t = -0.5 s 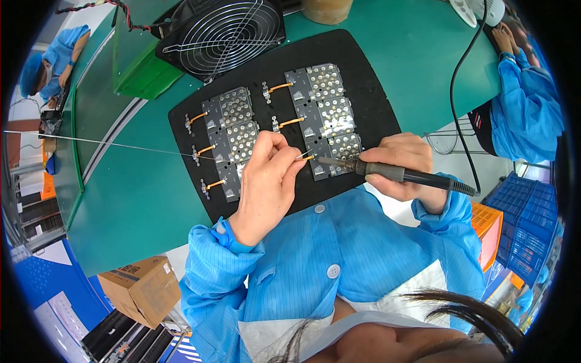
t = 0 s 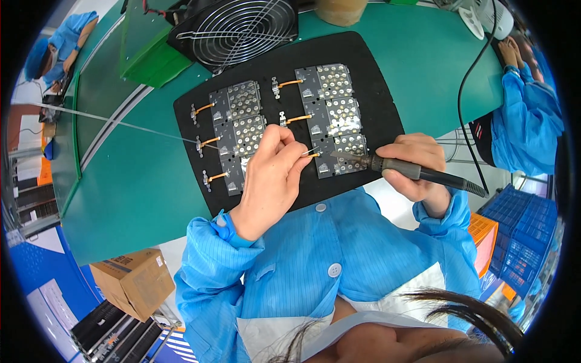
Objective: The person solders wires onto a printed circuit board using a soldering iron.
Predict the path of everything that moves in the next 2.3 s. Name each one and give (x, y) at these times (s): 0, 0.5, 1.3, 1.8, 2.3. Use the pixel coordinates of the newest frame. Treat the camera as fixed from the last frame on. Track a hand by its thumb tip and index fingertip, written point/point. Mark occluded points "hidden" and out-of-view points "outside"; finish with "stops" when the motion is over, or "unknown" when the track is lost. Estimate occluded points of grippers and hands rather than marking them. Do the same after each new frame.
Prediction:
black soldering iron: (413, 171) (434, 141) (422, 42) (407, 98) (341, 141)
thin silver solder wire: (168, 135) (173, 125) (104, 179) (79, 205) (56, 237)
black foam mat with circuit boards: (289, 120) (289, 120) (289, 120) (290, 129) (208, 158)
left hand: (303, 159)/(304, 153) (283, 165)/(293, 162) (204, 184)/(200, 178) (208, 201)/(211, 205) (138, 237)/(143, 216)
right hand: (383, 174)/(382, 153) (422, 145)/(416, 121) (393, 25)/(389, 4) (398, 86)/(393, 67) (325, 138)/(315, 121)

